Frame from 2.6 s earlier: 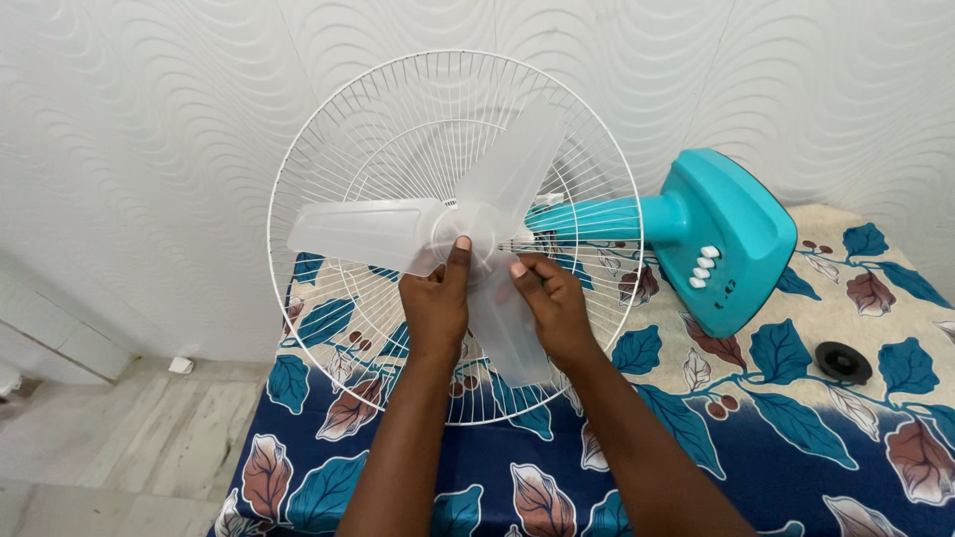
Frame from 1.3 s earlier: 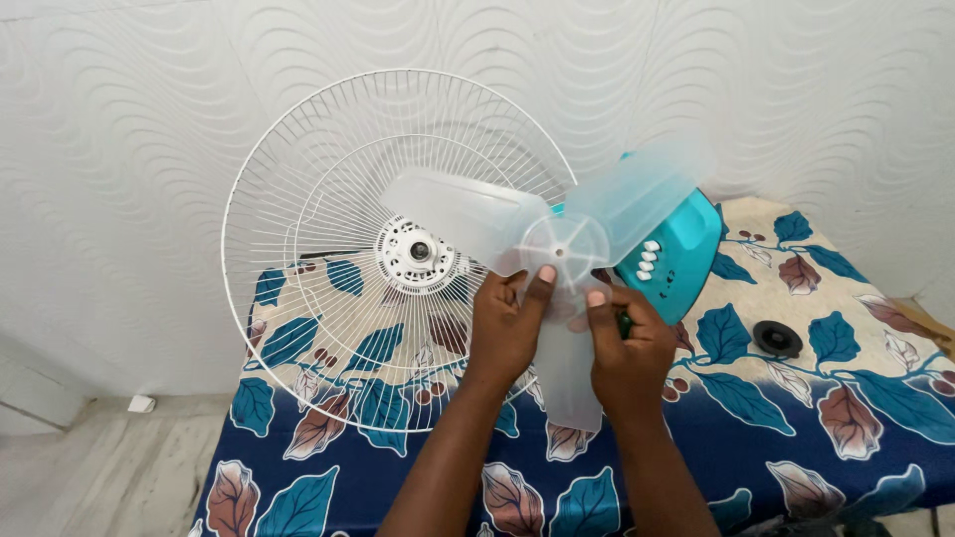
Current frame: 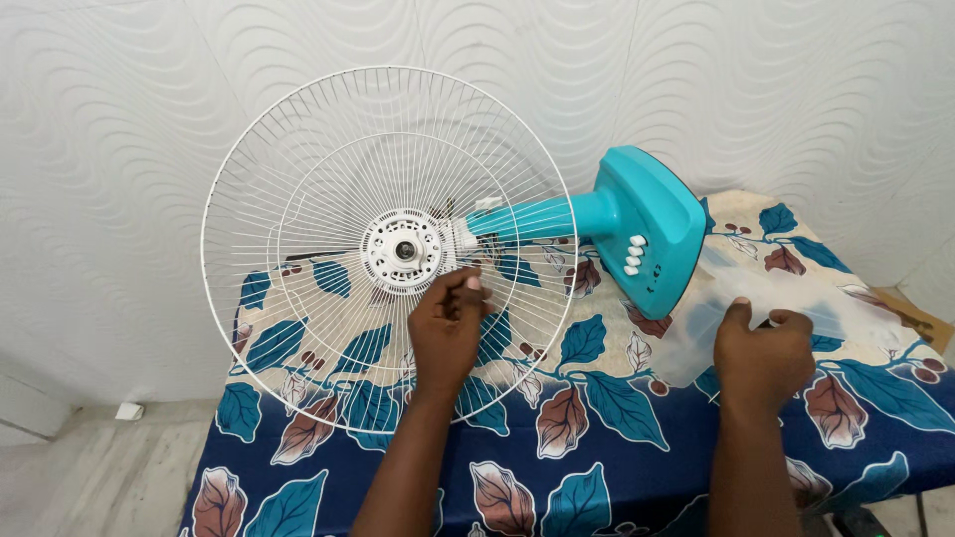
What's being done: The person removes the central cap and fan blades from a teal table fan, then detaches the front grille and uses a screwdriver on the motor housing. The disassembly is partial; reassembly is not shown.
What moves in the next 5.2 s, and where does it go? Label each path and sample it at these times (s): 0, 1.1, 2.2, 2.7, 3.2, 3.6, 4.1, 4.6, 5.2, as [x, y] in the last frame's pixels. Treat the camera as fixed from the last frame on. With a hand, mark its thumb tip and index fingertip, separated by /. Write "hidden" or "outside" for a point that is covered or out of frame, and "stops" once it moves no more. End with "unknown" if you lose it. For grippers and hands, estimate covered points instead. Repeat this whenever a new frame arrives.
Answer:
translucent three-blade fan propeller: [761, 303] [731, 295] stops
left hand: [477, 283]/[479, 271] [407, 280]/[378, 248] [398, 280]/[376, 251] [399, 284]/[382, 268] [400, 283]/[381, 269] [400, 284]/[382, 270] [402, 283]/[383, 272] [402, 285]/[377, 252] [405, 279]/[383, 239]
right hand: [741, 308]/[773, 321] [579, 297]/[582, 292] [411, 279]/[419, 239] [424, 268]/[415, 236] [426, 276]/[430, 261] [429, 277]/[428, 262] [427, 277]/[425, 258] stops

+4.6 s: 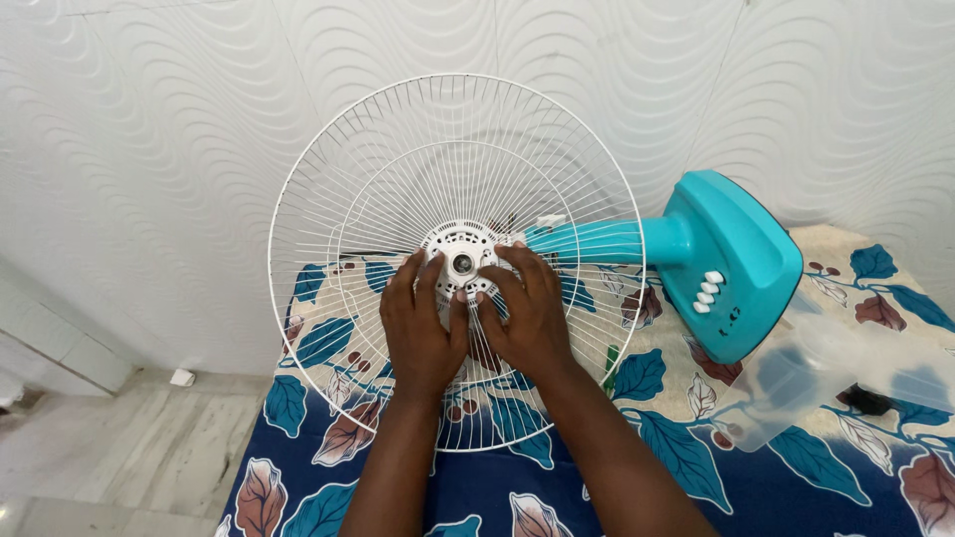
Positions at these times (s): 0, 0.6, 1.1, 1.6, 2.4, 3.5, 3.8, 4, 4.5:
left hand: [459, 294]/[438, 259] [463, 289]/[445, 246] [458, 283]/[446, 239] [457, 283]/[447, 242] [459, 289]/[442, 272] [462, 285]/[446, 273] [462, 290]/[447, 280] [462, 294]/[447, 281] [471, 298]/[457, 289]
right hand: [481, 295]/[484, 268] [483, 293]/[487, 263] [477, 301]/[472, 279] [480, 306]/[465, 280] [484, 300]/[482, 275] [489, 294]/[489, 272] stops

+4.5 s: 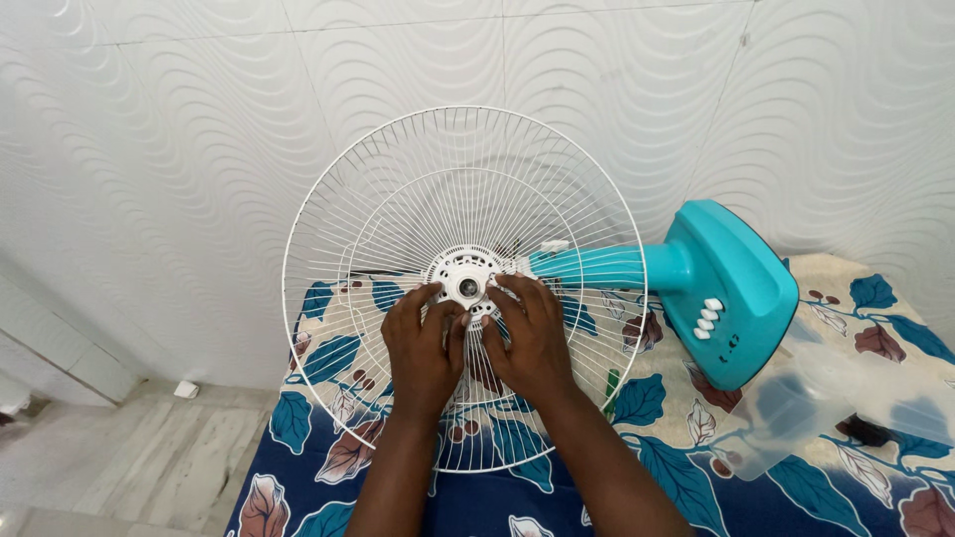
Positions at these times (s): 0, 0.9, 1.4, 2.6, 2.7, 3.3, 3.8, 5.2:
left hand: [467, 316]/[454, 306] [457, 311]/[443, 296] [464, 316]/[443, 285] [470, 316]/[443, 275] [470, 315]/[444, 275] [471, 314]/[450, 304] [471, 314]/[445, 274] [472, 314]/[448, 297]

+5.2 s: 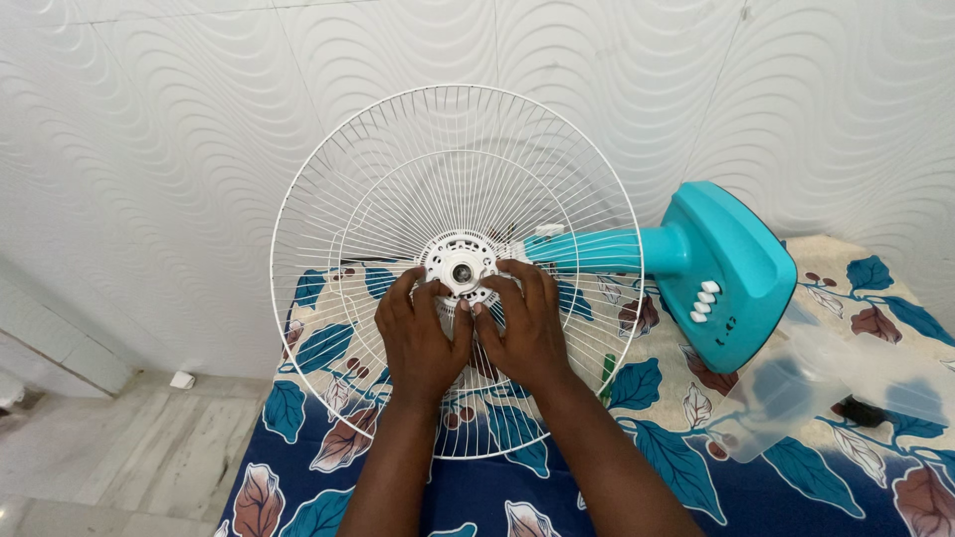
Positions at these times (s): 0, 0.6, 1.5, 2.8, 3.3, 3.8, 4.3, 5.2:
left hand: [464, 303]/[440, 286] [463, 303]/[441, 290] [463, 304]/[440, 288] [464, 303]/[434, 273] [463, 303]/[442, 294] [464, 302]/[429, 263] [462, 303]/[440, 292] [463, 303]/[440, 287]

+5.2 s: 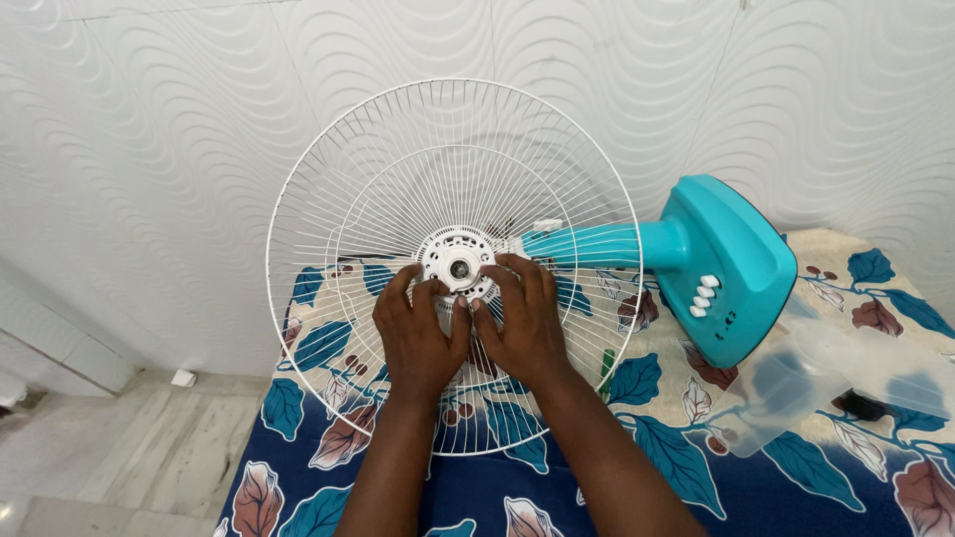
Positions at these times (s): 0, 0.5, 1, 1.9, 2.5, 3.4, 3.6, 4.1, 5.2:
left hand: [462, 301]/[438, 285] [463, 299]/[427, 259] [461, 300]/[435, 284] [461, 300]/[437, 287] [461, 299]/[434, 277] [462, 299]/[433, 274] [462, 300]/[436, 284] [459, 300]/[426, 260] [445, 294]/[438, 280]

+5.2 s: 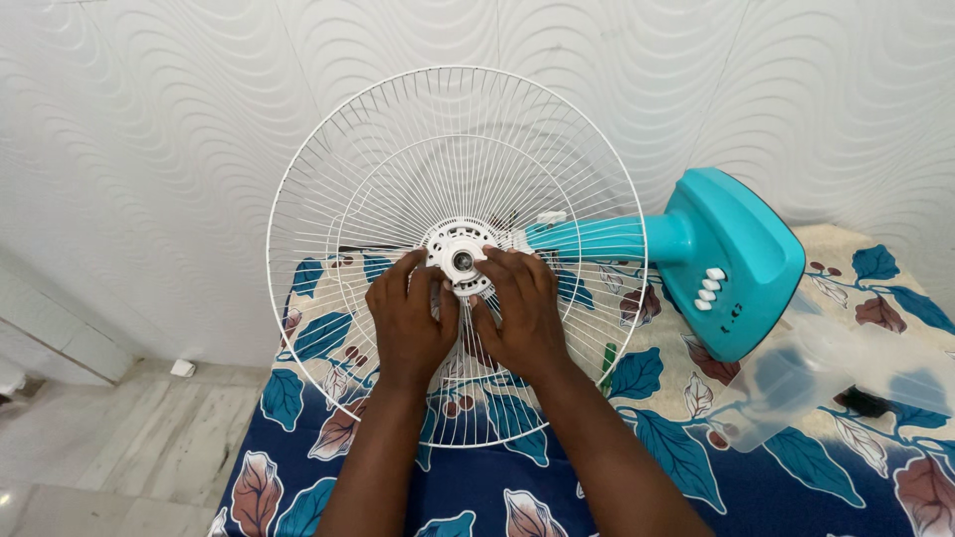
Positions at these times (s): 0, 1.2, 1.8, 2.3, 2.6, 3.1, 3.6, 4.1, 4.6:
left hand: [446, 285]/[438, 270] [463, 290]/[435, 250] [463, 293]/[439, 256] [463, 290]/[443, 247] [463, 290]/[439, 249] [468, 288]/[440, 267] [471, 288]/[435, 247] stops

